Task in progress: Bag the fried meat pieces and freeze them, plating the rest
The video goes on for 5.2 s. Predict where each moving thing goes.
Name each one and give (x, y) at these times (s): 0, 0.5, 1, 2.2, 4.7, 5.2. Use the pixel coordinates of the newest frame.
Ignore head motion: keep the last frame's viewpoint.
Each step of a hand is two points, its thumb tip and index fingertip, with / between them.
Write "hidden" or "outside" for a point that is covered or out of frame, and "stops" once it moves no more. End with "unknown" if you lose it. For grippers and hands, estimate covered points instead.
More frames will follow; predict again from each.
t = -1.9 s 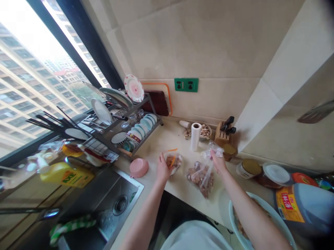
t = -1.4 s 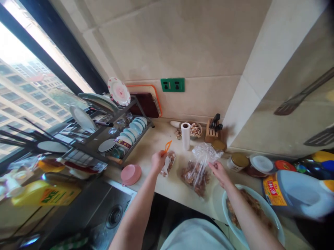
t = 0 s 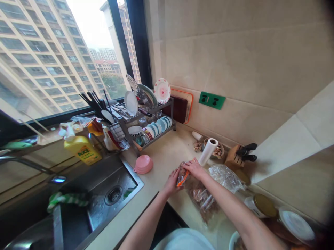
clear plastic bag of meat: (206, 192) (206, 192) (206, 192) (206, 192) (204, 204) (207, 207)
pale blue plate of fried meat: (241, 243) (241, 243) (241, 243) outside outside outside
left hand: (182, 189)/(181, 169) (178, 189)/(175, 188) (198, 248)/(197, 245) outside (214, 205)/(214, 203) (214, 206)/(215, 199)
right hand: (187, 169)/(182, 169) (189, 201)/(186, 194) outside outside (206, 188)/(209, 185) (216, 177)/(215, 179)

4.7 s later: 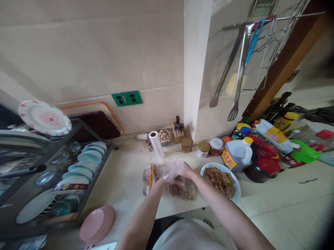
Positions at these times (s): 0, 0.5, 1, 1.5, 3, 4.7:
left hand: (184, 178)/(185, 176) (185, 179)/(183, 173) (181, 172)/(183, 173) (185, 174)/(182, 176) (182, 175)/(182, 176) unknown
right hand: (172, 174)/(173, 170) (171, 161)/(173, 162) (180, 155)/(183, 158) (188, 162)/(188, 164) (183, 174)/(181, 174) (186, 175)/(183, 176)

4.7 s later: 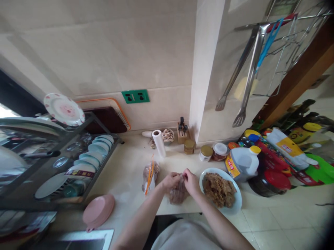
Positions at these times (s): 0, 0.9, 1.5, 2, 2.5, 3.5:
zip bag of meat with orange seal: (151, 177) (151, 177) (149, 182) (149, 179) (147, 183) (145, 180)
right hand: (185, 177)/(182, 177) (187, 166)/(188, 170) (152, 186)/(143, 186) (143, 193)/(144, 195) (150, 166)/(149, 168) (160, 171)/(162, 167)

